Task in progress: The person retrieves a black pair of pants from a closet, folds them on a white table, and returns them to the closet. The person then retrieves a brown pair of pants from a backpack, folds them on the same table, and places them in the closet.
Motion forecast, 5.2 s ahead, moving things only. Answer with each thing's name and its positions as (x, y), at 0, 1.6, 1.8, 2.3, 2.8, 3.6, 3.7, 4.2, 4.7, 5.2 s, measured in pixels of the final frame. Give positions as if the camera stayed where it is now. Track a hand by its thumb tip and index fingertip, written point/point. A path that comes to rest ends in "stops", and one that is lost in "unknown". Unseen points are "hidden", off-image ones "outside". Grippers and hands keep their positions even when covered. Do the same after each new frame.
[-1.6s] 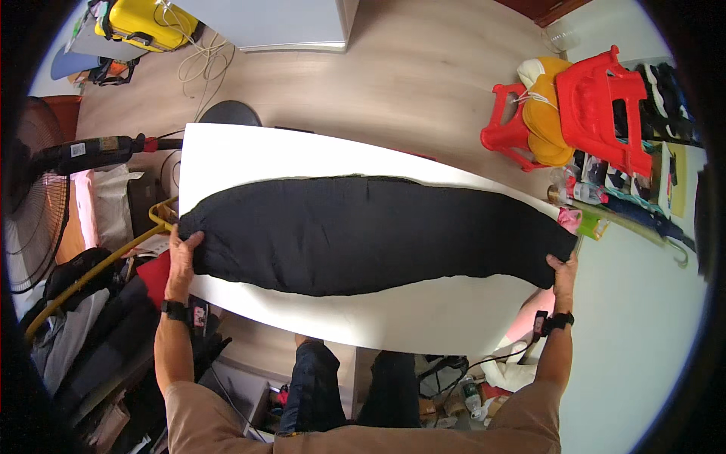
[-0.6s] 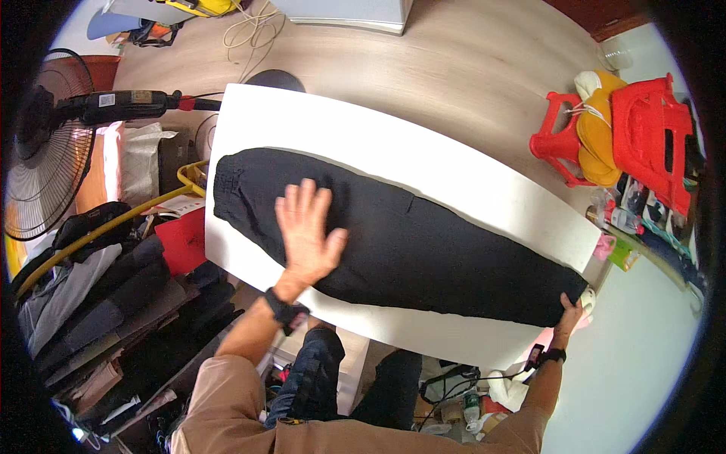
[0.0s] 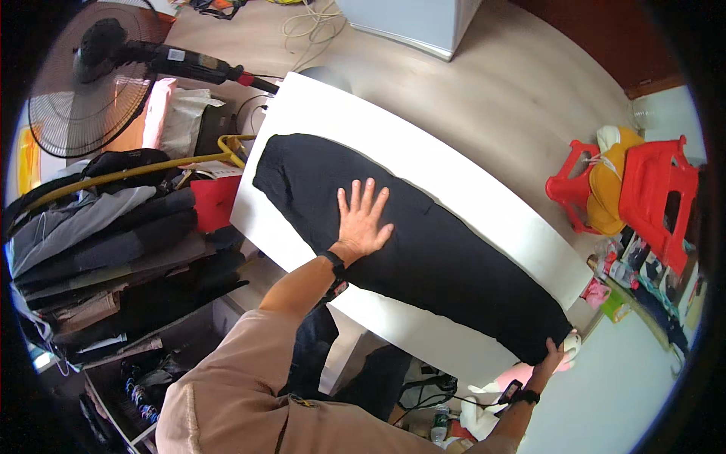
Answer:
black pants: (403, 244) (346, 208) (351, 209) (356, 215) (367, 221) (345, 205) (340, 198) (329, 180) (317, 199) (224, 327)
left hand: (390, 227)/(382, 190) (318, 194)/(313, 162) (340, 197)/(344, 165) (342, 199)/(347, 166) (365, 220)/(375, 188) (295, 180)/(283, 160) (298, 181)/(288, 162) (287, 175)/(298, 176) (290, 206)/(297, 202) (216, 336)/(216, 327)
right hand: (548, 339)/(557, 327) (364, 252)/(375, 230) (365, 234)/(372, 213) (401, 264)/(422, 246) (413, 268)/(436, 264) (380, 256)/(397, 243) (354, 242)/(372, 228) (283, 212)/(305, 177) (293, 245)/(303, 214) (364, 283)/(369, 280)

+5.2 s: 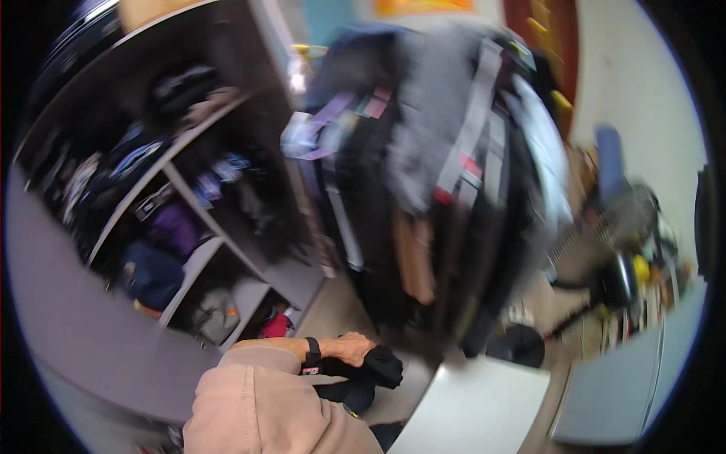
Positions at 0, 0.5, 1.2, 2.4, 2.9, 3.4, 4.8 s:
black pants: (369, 365) (241, 292) (137, 167) (179, 42) (186, 61) (190, 62) hidden
left hand: (357, 357)/(363, 352) (236, 289)/(237, 281) (111, 167)/(110, 155) (158, 46)/(159, 40) (177, 73)/(176, 68) (178, 73)/(177, 72) (172, 90)/(173, 86)
right hand: (408, 444)/(406, 442) (381, 345)/(382, 346) (318, 297)/(318, 298) (170, 48)/(166, 42) (194, 64)/(192, 65) (180, 55)/(178, 56) (194, 83)/(192, 82)

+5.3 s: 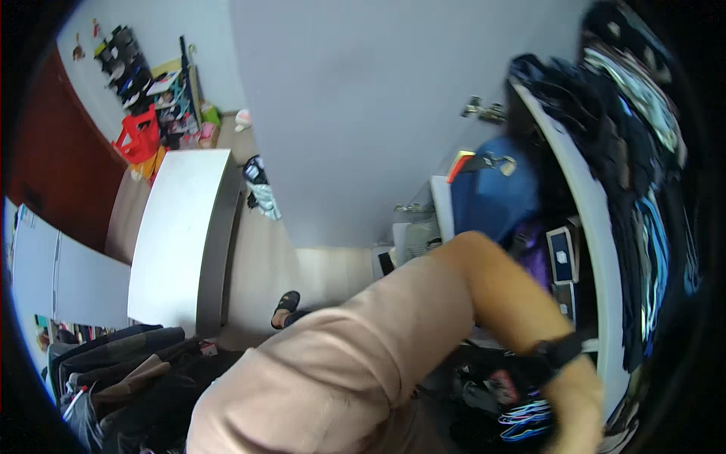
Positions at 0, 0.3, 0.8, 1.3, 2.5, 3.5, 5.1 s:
pale green backpack with black trim: (260, 188) (260, 188) (260, 188) (260, 188) (285, 189) (281, 188) (343, 200)
left hand: (562, 439)/(572, 447) (389, 356)/(399, 352) (259, 251)/(263, 250) (214, 229)/(218, 234) (218, 193)/(208, 183) stops

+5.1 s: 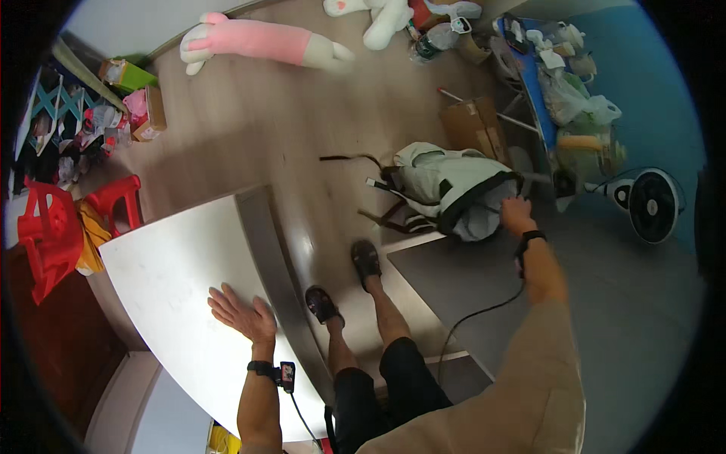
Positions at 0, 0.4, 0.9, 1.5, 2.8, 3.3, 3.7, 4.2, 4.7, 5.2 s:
houndstooth duffel bag: (565, 273) (565, 273) (565, 273) (565, 273) (571, 269) (559, 263) (551, 289) (535, 313) (524, 305) (538, 324)
left hand: (253, 299)/(222, 287) (252, 283)/(220, 272) (277, 337)/(271, 331) (372, 367)/(363, 359) (348, 370)/(341, 362) (306, 359)/(304, 353) (402, 362)/(394, 362) (541, 316)/(522, 285) (494, 287)/(483, 282) (546, 338)/(547, 336)
right hand: (499, 213)/(498, 207) (333, 292)/(327, 274) (394, 355)/(392, 349) (431, 351)/(431, 347) (576, 289)/(584, 286) (573, 286)/(576, 283) (542, 320)/(546, 314) (497, 364)/(503, 353) (504, 363)/(506, 360) (495, 365)/(497, 361)

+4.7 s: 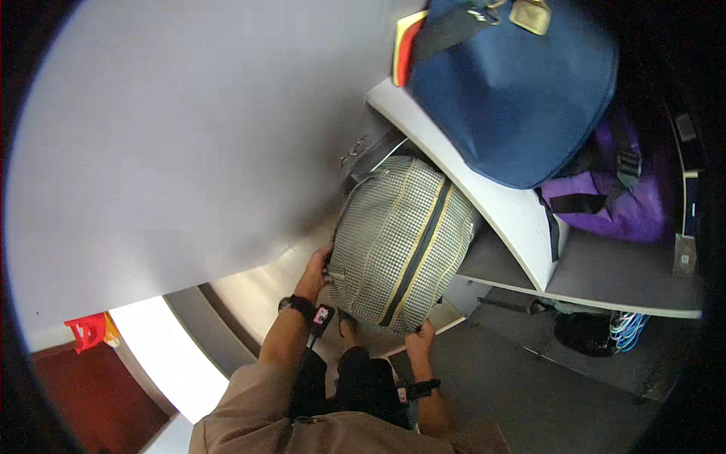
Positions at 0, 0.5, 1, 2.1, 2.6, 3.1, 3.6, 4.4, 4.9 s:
houndstooth duffel bag: (399, 244) (413, 255) (389, 293) (240, 342) (226, 328) (159, 310) (153, 285) (165, 191) (202, 215)
left hand: (328, 242)/(335, 245) (366, 263)/(373, 260) (386, 405)/(383, 400) (228, 380)/(234, 387) (196, 386)/(200, 392) (81, 380)/(94, 390) (61, 341)/(72, 346) (88, 206)/(93, 215) (178, 248)/(179, 249)
right hand: (411, 325)/(410, 319) (414, 331)/(415, 326) (418, 361)/(415, 354) (244, 323)/(236, 319) (249, 301)/(252, 297) (232, 299)/(237, 307) (196, 252)/(200, 261) (214, 187)/(212, 196) (238, 205)/(241, 203)

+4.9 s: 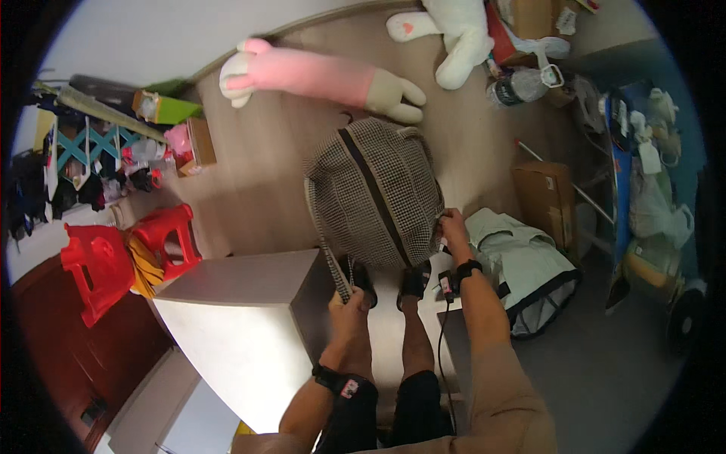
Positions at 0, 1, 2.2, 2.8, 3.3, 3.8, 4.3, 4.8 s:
houndstooth duffel bag: (374, 193) (370, 191) (364, 190) (368, 192) (368, 191) (387, 188) stops
left hand: (361, 290)/(360, 292) (355, 306)/(345, 301) (385, 293)/(377, 287) (376, 277)/(357, 267) (395, 275)/(385, 265) (382, 266)/(375, 260) (374, 267)/(370, 263) (358, 270)/(360, 265)
right hand: (442, 220)/(441, 213) (409, 271)/(413, 258) (410, 262)/(409, 251) (411, 258)/(410, 246) (422, 247)/(421, 246) (531, 175)/(531, 177) (335, 114)/(334, 112) (342, 140)/(349, 136)

